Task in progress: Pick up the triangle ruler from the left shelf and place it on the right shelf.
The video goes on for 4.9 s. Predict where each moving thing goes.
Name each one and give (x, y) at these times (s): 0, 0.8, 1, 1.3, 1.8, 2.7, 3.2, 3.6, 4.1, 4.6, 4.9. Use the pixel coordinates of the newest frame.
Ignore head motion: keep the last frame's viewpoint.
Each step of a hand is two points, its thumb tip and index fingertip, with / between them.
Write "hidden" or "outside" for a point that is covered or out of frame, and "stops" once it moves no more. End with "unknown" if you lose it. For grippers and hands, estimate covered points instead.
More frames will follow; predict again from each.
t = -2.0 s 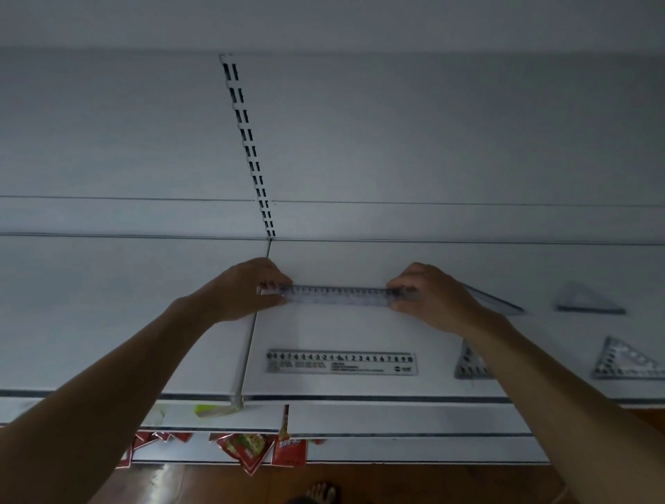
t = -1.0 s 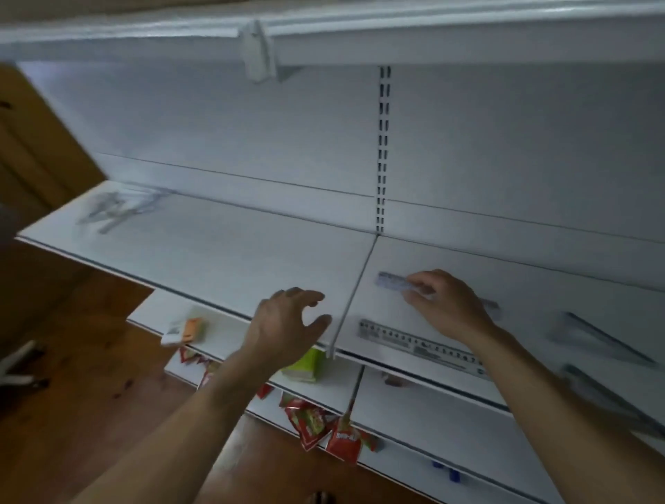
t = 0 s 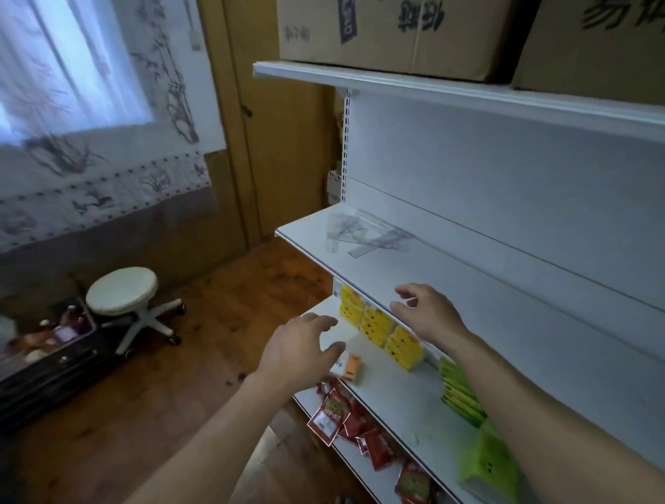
clear long triangle ruler: hidden hidden hidden (337, 214) (353, 194) (328, 188) (347, 204) (411, 249) outside outside hidden
left hand: (346, 335)/(338, 311) (326, 228)/(325, 221) (324, 221)/(325, 215) (325, 214)/(329, 210) (332, 207)/(338, 206) (323, 196)/(329, 192) (341, 210)/(348, 209) (400, 255)/(408, 256) (623, 483)/(637, 494) outside outside
right hand: (391, 300)/(394, 288) (338, 222)/(351, 214) (329, 220)/(347, 211) (346, 219)/(348, 218) (369, 206)/(365, 205) (344, 203)/(339, 206) (365, 224)/(361, 224) (432, 280)/(426, 278) outside outside unknown

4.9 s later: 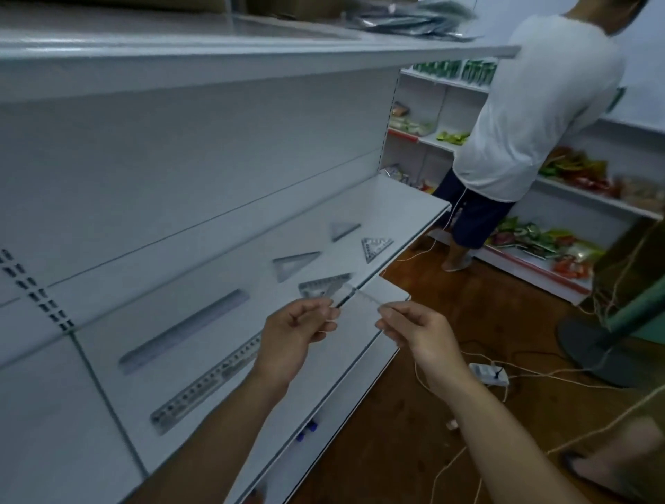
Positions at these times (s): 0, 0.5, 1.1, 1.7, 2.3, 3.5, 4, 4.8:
clear long triangle ruler: (352, 298) (324, 245) (295, 247) (292, 263) stops
left hand: (327, 310)/(332, 304) (310, 255)/(315, 249) (292, 247)/(281, 245) (287, 267)/(272, 266) (281, 265)/(270, 265) (260, 332)/(229, 331) outside unknown
right hand: (383, 309)/(377, 309) (352, 244)/(348, 245) (326, 239)/(317, 234) (319, 254)/(315, 253) (313, 249)/(309, 249) (248, 291)/(239, 293) outside unknown

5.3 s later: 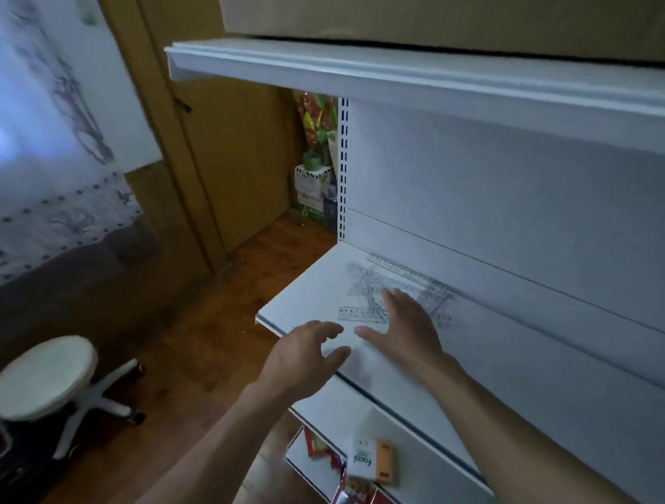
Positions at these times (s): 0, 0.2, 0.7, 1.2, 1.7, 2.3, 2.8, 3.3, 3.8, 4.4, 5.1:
clear isosceles triangle ruler with black numbers: hidden hidden (384, 298) (378, 300) (389, 305) outside hidden hidden hidden hidden hidden
left hand: (352, 343)/(345, 322) (341, 315)/(342, 297) (334, 304)/(340, 289) (341, 253)/(358, 273) (362, 292)/(374, 285) outside unknown
right hand: (355, 325)/(383, 285) (348, 304)/(377, 274) (381, 294)/(377, 294) (371, 284)/(365, 268) (397, 313)/(386, 325) outside unknown

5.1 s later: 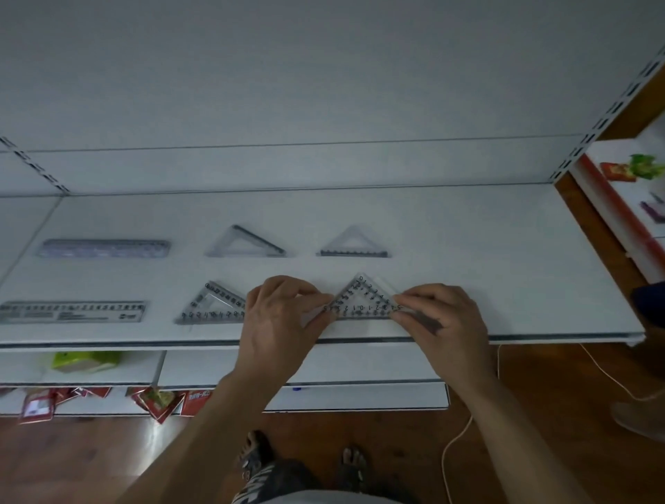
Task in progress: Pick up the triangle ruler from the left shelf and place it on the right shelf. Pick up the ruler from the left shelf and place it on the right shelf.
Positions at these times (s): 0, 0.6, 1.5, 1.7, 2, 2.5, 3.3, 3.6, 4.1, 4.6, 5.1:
left hand: (329, 312)/(326, 298) (334, 312)/(329, 304) (332, 313)/(328, 310) (332, 315)/(323, 301) (276, 329)/(274, 314) outside outside outside outside outside outside
right hand: (395, 312)/(394, 297) (394, 315)/(394, 298) (395, 315)/(393, 301) (395, 315)/(395, 299) (379, 298)/(373, 280) outside outside outside outside outside outside

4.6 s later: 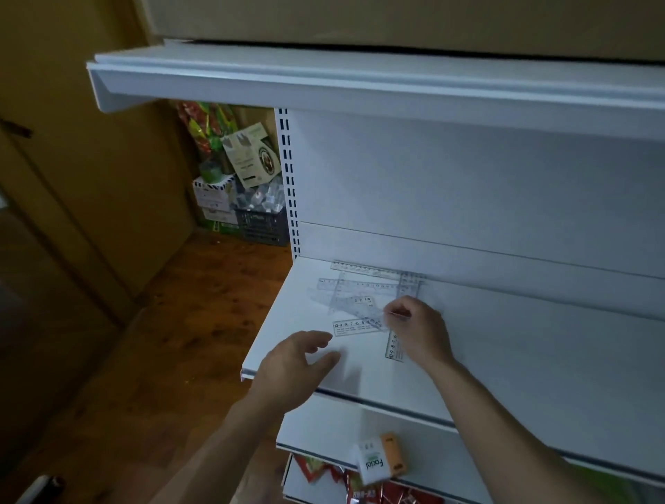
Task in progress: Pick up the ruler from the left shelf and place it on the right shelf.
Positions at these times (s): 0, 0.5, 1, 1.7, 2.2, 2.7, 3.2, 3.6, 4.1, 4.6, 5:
clear straight ruler with black numbers: (355, 307) (355, 314) (463, 360) outside outside outside outside outside outside outside outside
left hand: (340, 348)/(332, 329) (322, 300)/(317, 287) (403, 341)/(404, 336) outside outside outside outside outside outside outside outside
right hand: (387, 316)/(385, 316) (391, 331)/(392, 322) (529, 379)/(514, 384) outside outside outside outside outside outside outside outside

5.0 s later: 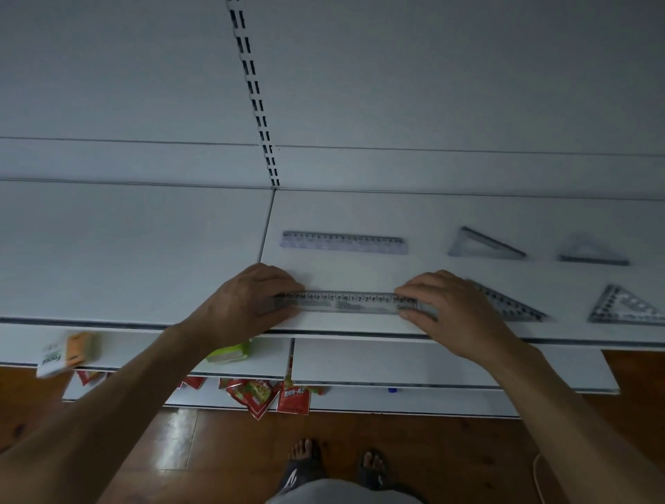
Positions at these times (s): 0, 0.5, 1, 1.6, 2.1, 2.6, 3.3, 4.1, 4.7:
clear straight ruler with black numbers: (345, 301) (343, 302) (344, 302) (345, 304) (346, 305) (350, 319) hidden hidden hidden
left hand: (295, 308)/(300, 288) (295, 306)/(302, 288) (265, 279)/(272, 261) (278, 287)/(283, 268) (273, 292)/(276, 270) (113, 356)/(109, 333) outside outside outside
right hand: (399, 311)/(394, 293) (400, 313)/(394, 296) (431, 308)/(422, 296) (427, 310)/(413, 300) (425, 304)/(414, 293) (228, 282)/(223, 267) outside outside outside

